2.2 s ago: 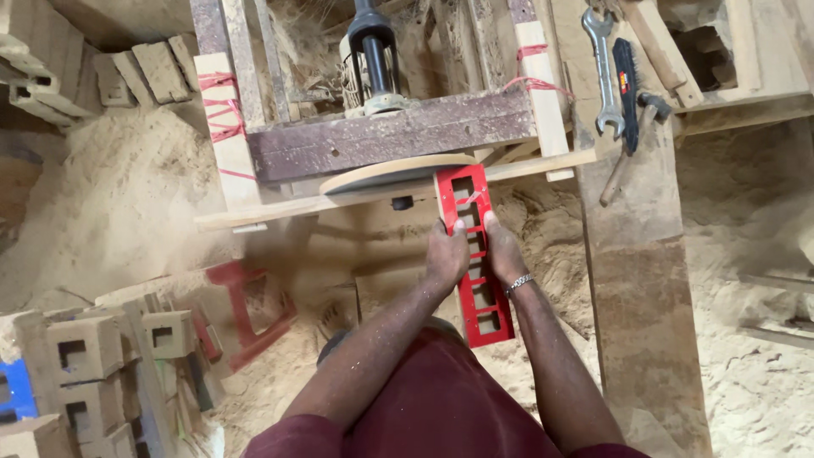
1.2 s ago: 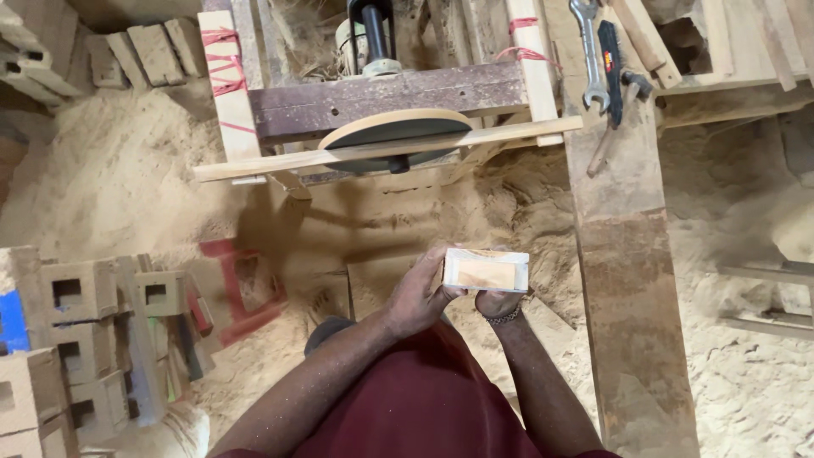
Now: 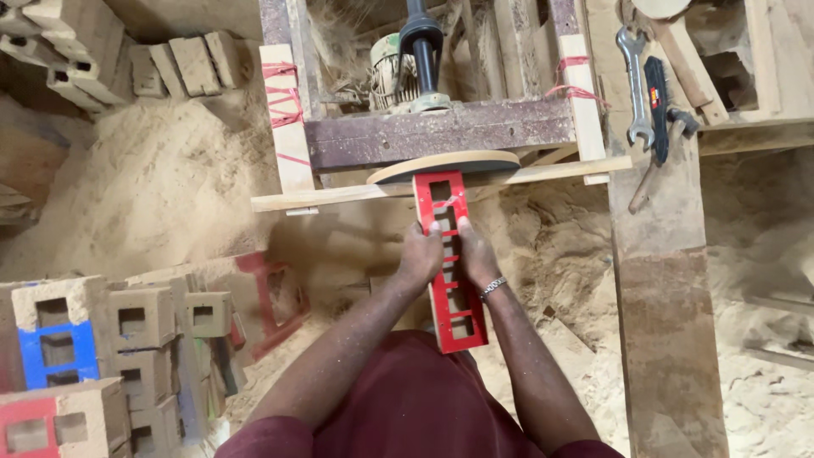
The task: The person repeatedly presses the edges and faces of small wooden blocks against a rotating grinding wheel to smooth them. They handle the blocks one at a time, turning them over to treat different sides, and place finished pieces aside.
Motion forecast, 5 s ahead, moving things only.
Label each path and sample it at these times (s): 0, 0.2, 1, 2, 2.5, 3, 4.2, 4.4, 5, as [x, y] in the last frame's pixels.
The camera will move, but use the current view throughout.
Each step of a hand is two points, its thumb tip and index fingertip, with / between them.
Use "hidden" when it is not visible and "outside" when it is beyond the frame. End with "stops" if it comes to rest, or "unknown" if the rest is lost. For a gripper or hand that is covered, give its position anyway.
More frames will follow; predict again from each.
red-faced wooden block with six square holes: [450, 261] [471, 257] [520, 256] [364, 221] [337, 206] [372, 208] [444, 195] [449, 194] [480, 188]
left hand: [436, 222]/[437, 225] [456, 220]/[451, 222] [515, 229]/[504, 223] [304, 235]/[306, 226] [287, 220]/[291, 218] [325, 223]/[320, 211] [398, 207]/[394, 201] [406, 208]/[400, 202] [437, 201]/[430, 196]
right hand: [465, 221]/[451, 238] [487, 219]/[470, 232] [538, 221]/[517, 240] [455, 213]/[436, 228] [424, 194]/[410, 208] [464, 191]/[447, 212] [535, 182]/[514, 186] [539, 180]/[518, 184] [572, 170]/[555, 174]

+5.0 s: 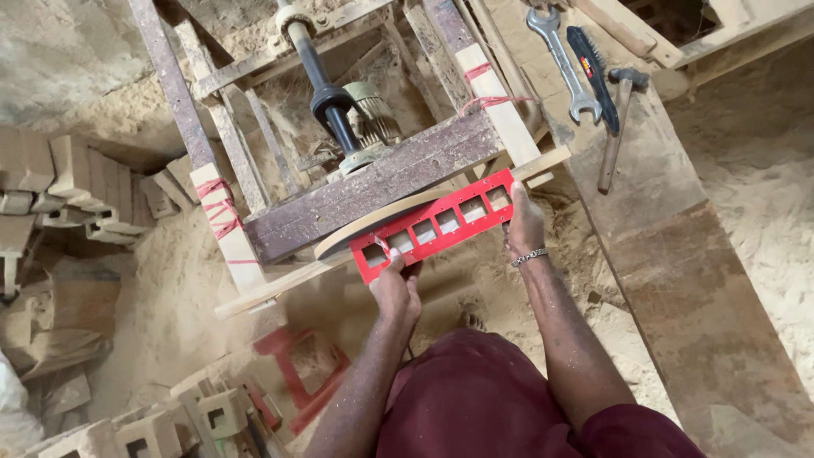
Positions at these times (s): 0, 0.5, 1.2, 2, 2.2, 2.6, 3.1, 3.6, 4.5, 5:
red-faced wooden block with six square holes: [435, 225] [469, 212] [535, 276] [366, 278] [340, 268] [357, 266] [425, 233] [472, 203] [433, 357] [409, 313]
left hand: [395, 252]/[390, 246] [427, 238]/[423, 234] [468, 316]/[463, 287] [324, 301]/[331, 293] [303, 294]/[308, 286] [319, 294]/[322, 283] [386, 260]/[386, 255] [434, 225]/[433, 226] [420, 359]/[415, 317] [375, 285]/[392, 283]
right hand: [521, 180]/[513, 184] [556, 167]/[536, 182] [660, 278]/[602, 246] [444, 251]/[431, 268] [410, 236]/[405, 257] [431, 228]/[422, 228] [506, 192]/[491, 200] [553, 162]/[538, 182] [438, 337]/[442, 304] [404, 270]/[398, 277]

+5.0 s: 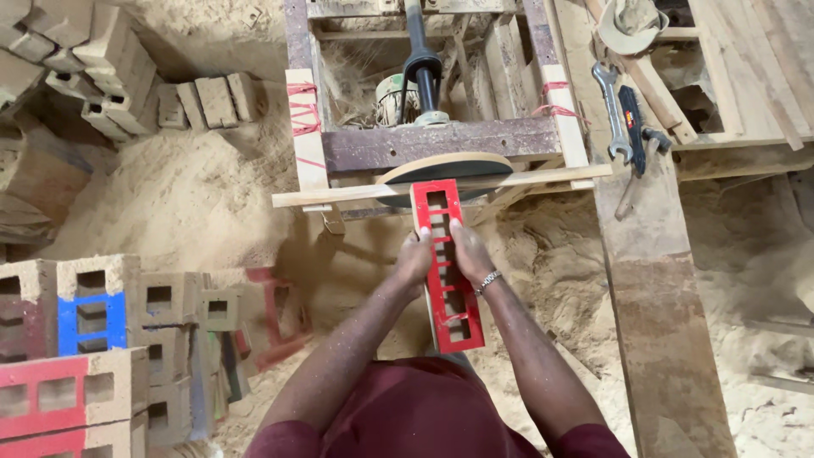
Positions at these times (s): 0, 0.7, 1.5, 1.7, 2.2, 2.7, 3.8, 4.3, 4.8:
red-faced wooden block with six square holes: [446, 265] [454, 260] [512, 252] [522, 249] [541, 276] [466, 263] [504, 257] [533, 247] [446, 280]
left hand: [425, 228]/[439, 232] [437, 223]/[442, 228] [498, 218]/[495, 223] [508, 216]/[507, 224] [528, 297]/[518, 262] [447, 229]/[461, 237] [488, 220]/[484, 230] [524, 213]/[519, 223] [391, 285]/[384, 265]
right hand: [456, 223]/[442, 232] [464, 213]/[449, 228] [520, 209]/[503, 228] [532, 204]/[518, 216] [553, 292]/[536, 269] [475, 219]/[460, 229] [514, 210]/[497, 226] [547, 204]/[525, 220] [501, 269]/[512, 233]

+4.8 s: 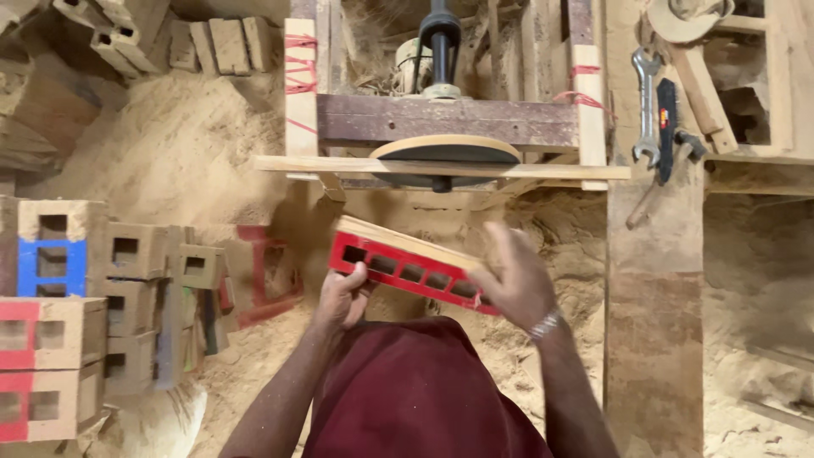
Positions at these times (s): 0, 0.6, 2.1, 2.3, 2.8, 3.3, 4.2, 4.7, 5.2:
red-faced wooden block with six square holes: [417, 266] [356, 189] [388, 184] [399, 186] [422, 189] [454, 186] [528, 178] [487, 258] [459, 274]
left hand: [362, 263]/[360, 241] [307, 197]/[308, 190] [339, 186]/[334, 178] [351, 187]/[343, 179] [376, 191]/[369, 187] [408, 186]/[404, 183] [483, 180]/[464, 197] [414, 280]/[407, 241] [374, 285]/[373, 246]
right hand: [473, 263]/[492, 228] [437, 188]/[426, 206] [474, 180]/[459, 184] [485, 184]/[472, 184] [510, 186]/[506, 186] [542, 181]/[532, 178] [615, 176]/[588, 185] [597, 291]/[574, 235] [567, 322]/[556, 258]

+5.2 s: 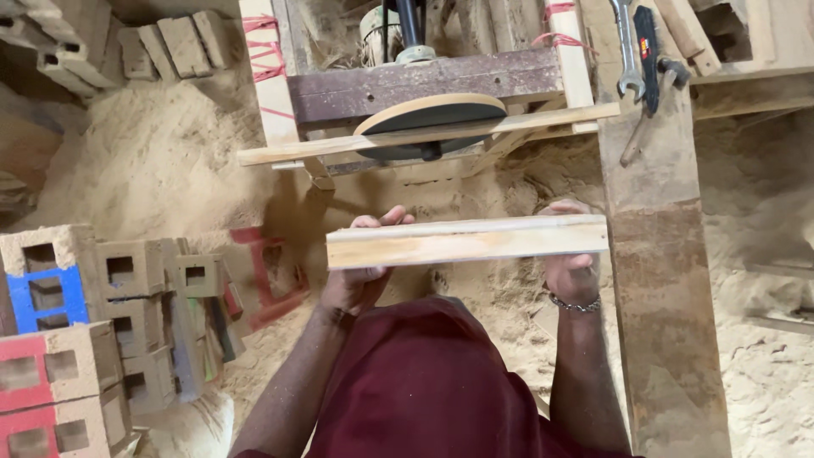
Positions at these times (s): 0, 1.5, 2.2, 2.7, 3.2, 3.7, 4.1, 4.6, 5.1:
red-faced wooden block with six square holes: [467, 242] [501, 255] [476, 246] [485, 246] [495, 259] [491, 265] [580, 276] [550, 282] [507, 269]
left hand: [384, 269]/[375, 230] [422, 278]/[416, 241] [426, 272]/[377, 225] [456, 291]/[459, 237] [443, 278]/[452, 237] [431, 271]/[437, 233] [481, 304]/[481, 266] [528, 329]/[507, 276] [419, 279]/[419, 253]
right hand: [583, 267]/[559, 207] [600, 278]/[577, 229] [539, 255]/[550, 238] [533, 263]/[552, 246] [544, 304]/[572, 252] [515, 298]/[547, 250] [671, 286]/[651, 263] [602, 273]/[575, 251] [596, 292]/[601, 251]

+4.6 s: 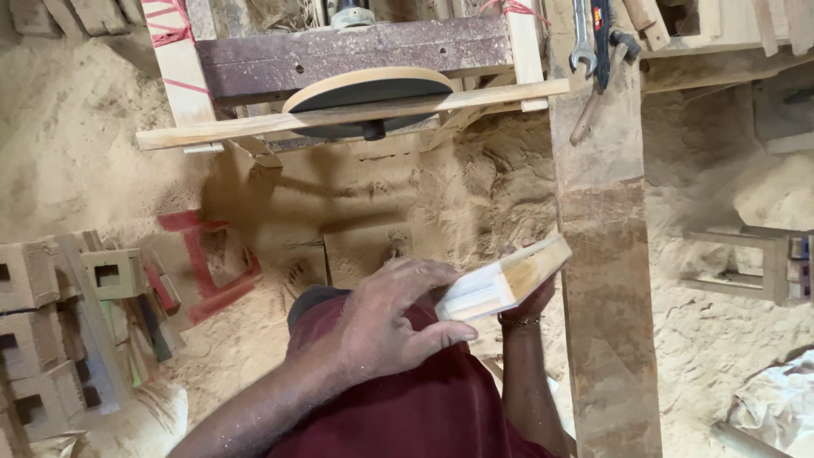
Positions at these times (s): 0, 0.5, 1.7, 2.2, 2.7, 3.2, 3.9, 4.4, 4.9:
red-faced wooden block with six square holes: [506, 277] [461, 264] [551, 301] [526, 286] [443, 256] [396, 233] [369, 274] [347, 264] [362, 248]
left hand: [470, 339]/[453, 277] [371, 269]/[373, 240] [413, 303]/[405, 224] [374, 283]/[388, 223] [435, 277]/[432, 227] [376, 225]/[391, 206] [333, 246]/[368, 241] [300, 244]/[339, 215] [295, 251]/[316, 238]
right hand: [562, 266]/[538, 242] [546, 298]/[557, 252] [675, 342]/[652, 286] [666, 324]/[644, 279] [442, 284]/[482, 230] [417, 273]/[437, 220] [386, 361]/[399, 257] [428, 317]/[446, 276] [429, 310]/[448, 274]

